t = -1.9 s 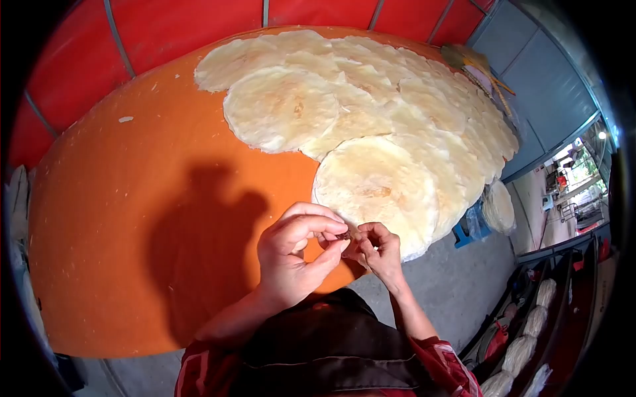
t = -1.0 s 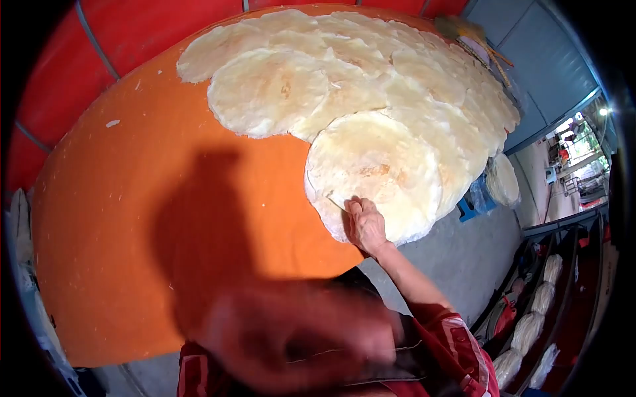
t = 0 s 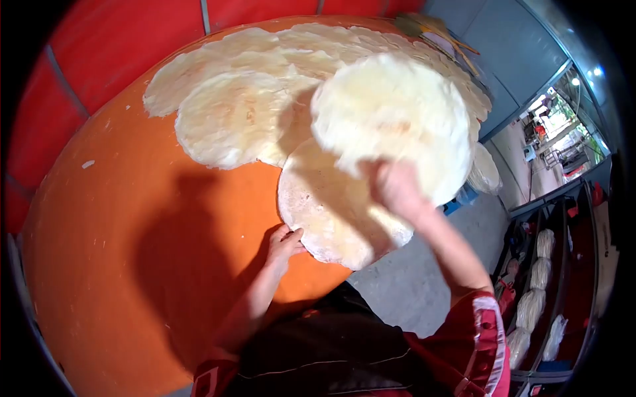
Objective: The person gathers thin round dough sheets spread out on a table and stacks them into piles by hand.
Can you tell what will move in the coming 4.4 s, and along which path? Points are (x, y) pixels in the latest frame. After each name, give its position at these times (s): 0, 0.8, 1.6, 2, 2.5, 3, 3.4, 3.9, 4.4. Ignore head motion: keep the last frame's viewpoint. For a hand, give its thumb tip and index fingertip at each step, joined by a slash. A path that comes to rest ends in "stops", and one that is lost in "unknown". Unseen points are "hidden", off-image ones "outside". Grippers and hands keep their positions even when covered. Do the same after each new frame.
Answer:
thin round dough sheet: (393, 124) (201, 231) (138, 243) (138, 243) (138, 243) (138, 243) hidden hidden hidden
thin round dough sheet: (234, 118) (234, 118) (204, 106) (225, 179) (247, 71) (223, 187) (185, 241) (195, 242) (195, 242)
thin round dough sheet: (248, 127) (248, 127) (248, 127) (248, 127) (248, 127) (248, 127) (248, 127) (248, 127) (271, 126)
left hand: (302, 228)/(302, 225) (126, 237)/(132, 217) (198, 269)/(174, 252) (199, 226)/(195, 211) (218, 248)/(221, 247) (212, 238)/(205, 231) (156, 289)/(145, 277) (216, 238)/(193, 215) (250, 211)/(236, 194)
right hand: (381, 183)/(367, 170) (345, 232)/(348, 216) (224, 122)/(227, 126) (248, 230)/(243, 225) (275, 20)/(278, 27) (242, 255)/(221, 235) (241, 277)/(219, 265) (268, 192)/(260, 183) (290, 188)/(289, 190)

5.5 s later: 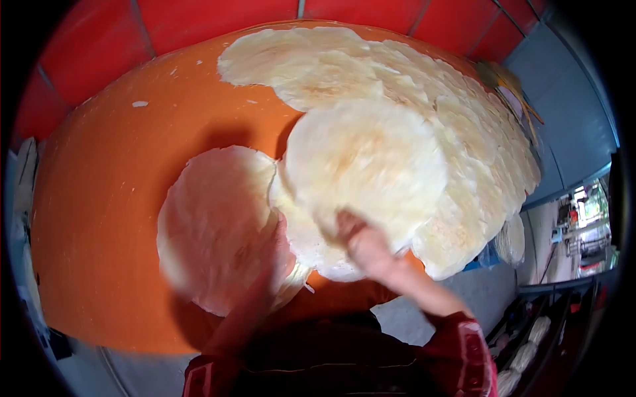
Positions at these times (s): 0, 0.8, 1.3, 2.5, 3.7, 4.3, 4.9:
thin round dough sheet: (366, 174) (242, 230) (237, 227) stops
thin round dough sheet: (452, 223) (452, 223) (445, 220) (428, 228) (413, 234) (376, 187) (245, 227)
thin round dough sheet: hidden hidden hidden (388, 255) (378, 283) hidden hidden
left hand: (286, 216)/(286, 206) (187, 282)/(155, 271) (171, 266)/(148, 255) (358, 262)/(359, 256) (365, 215)/(367, 212) (331, 178)/(330, 167) (206, 280)/(204, 264)
right hand: (352, 236)/(338, 218) (281, 299)/(265, 283) (421, 252)/(432, 231) (458, 230)/(458, 236) (407, 276)/(406, 259) (371, 279)/(383, 255) (324, 269)/(329, 236)

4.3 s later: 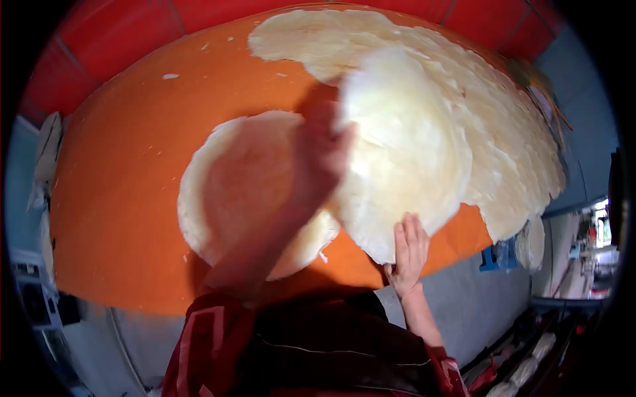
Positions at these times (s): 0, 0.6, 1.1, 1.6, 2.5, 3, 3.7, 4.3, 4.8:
thin round dough sheet: (397, 154) (266, 188) (261, 183) (261, 197) (257, 190) (242, 200) stops
thin round dough sheet: (357, 65) (357, 65) (357, 65) (357, 65) (357, 65) (357, 65) (358, 58) (390, 164) (510, 86)
thin round dough sheet: hidden hidden hidden hidden hidden hidden hidden (374, 220) (400, 176)
left hand: (350, 131)/(350, 121) (220, 237)/(220, 221) (201, 238)/(201, 221) (191, 240)/(184, 229) (206, 231)/(195, 227) (184, 240)/(175, 231) (258, 198)/(254, 179) (361, 194)/(359, 186) (363, 219)/(359, 222)
right hand: (387, 250)/(400, 224) (340, 236)/(347, 201) (368, 238)/(369, 223) (364, 213)/(375, 200) (319, 152)/(325, 150) (315, 162)/(320, 143) (387, 75)/(382, 77) (390, 213)/(389, 211) (540, 68)/(535, 60)

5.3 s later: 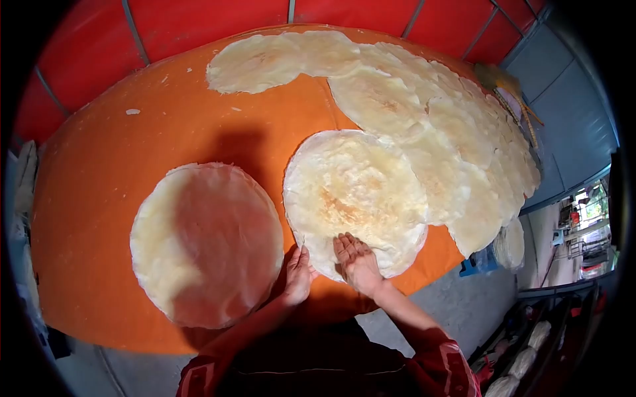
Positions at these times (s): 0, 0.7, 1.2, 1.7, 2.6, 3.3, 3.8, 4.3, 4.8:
thin round dough sheet: (355, 203) (366, 211) (367, 213) (343, 215) hidden hidden hidden hidden hidden
thin round dough sheet: (378, 102) (378, 102) (434, 103) (387, 196) (443, 136) (399, 145) (352, 209) (382, 197) (411, 169)
thin round dough sheet: hidden hidden hidden hidden (386, 202) (363, 232) hidden hidden hidden
left hand: (305, 248)/(310, 241) (323, 255)/(316, 246) (325, 254)/(310, 241) (396, 236)/(384, 215) (355, 228)/(355, 222) (313, 238)/(311, 230) (306, 256)/(292, 251) (362, 244)/(344, 226) (346, 190)/(327, 168)
right hand: (342, 260)/(339, 239) (432, 220)/(433, 203) (495, 126)/(496, 122) (392, 250)/(388, 229) (492, 123)/(489, 122) (447, 188)/(436, 174) (421, 217)/(433, 198) (454, 184)/(452, 170) (442, 156)/(437, 148)

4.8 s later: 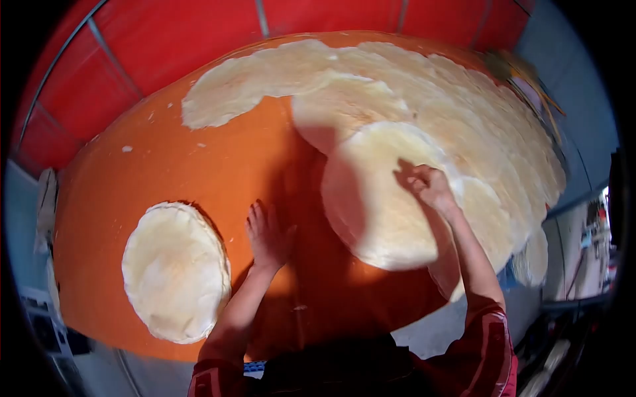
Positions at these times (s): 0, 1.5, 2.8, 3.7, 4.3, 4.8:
thin round dough sheet: (348, 107) (283, 199) (424, 187) (279, 247) (171, 274) (175, 276)
left hand: (292, 228)/(270, 207) (301, 230)/(288, 216) (262, 270)/(272, 263) (213, 271)/(202, 236) (155, 317)/(127, 309) (157, 324)/(141, 321)
right hand: (417, 179)/(412, 168) (345, 253)/(338, 253) (503, 174)/(499, 166) (289, 326)/(291, 306) (204, 307)/(192, 296) (195, 242)/(203, 208)

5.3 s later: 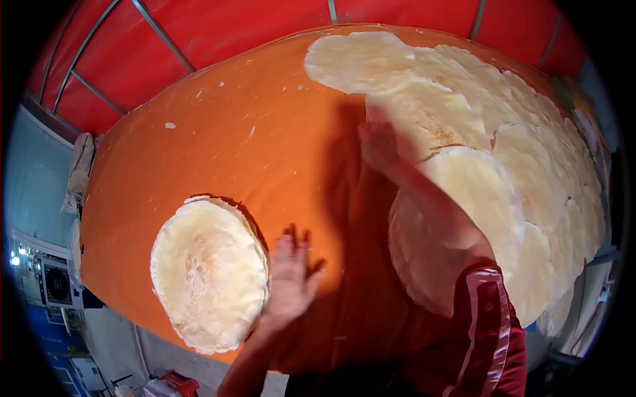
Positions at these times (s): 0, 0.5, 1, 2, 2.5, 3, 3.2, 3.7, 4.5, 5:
thin round dough sheet: (358, 63) (358, 63) (346, 64) (339, 267) (401, 126) (346, 213) (336, 285) (165, 282) (204, 281) (204, 281)
thin round dough sheet: hidden hidden hidden hidden (353, 263) (334, 312) hidden hidden hidden hidden
thin round dough sheet: (429, 119) (429, 119) (429, 119) (429, 119) (429, 119) (429, 119) (429, 119) (429, 119) (425, 117) (462, 47)
left hand: (318, 275)/(302, 242) (341, 269)/(327, 241) (337, 270)/(323, 241) (317, 318)/(316, 287) (324, 313)/(321, 297) (274, 312)/(287, 288) (280, 309)/(278, 283) (141, 316)/(125, 292) (165, 336)/(149, 333) (205, 331)/(188, 316)
right hand: (365, 133)/(366, 135) (371, 93)/(371, 83) (344, 91)/(345, 82) (357, 332)/(349, 289) (484, 26)/(474, 20) (379, 290)/(367, 273) (355, 346)/(346, 328) (255, 314)/(226, 300) (397, 164)/(400, 154) (489, 11)/outside

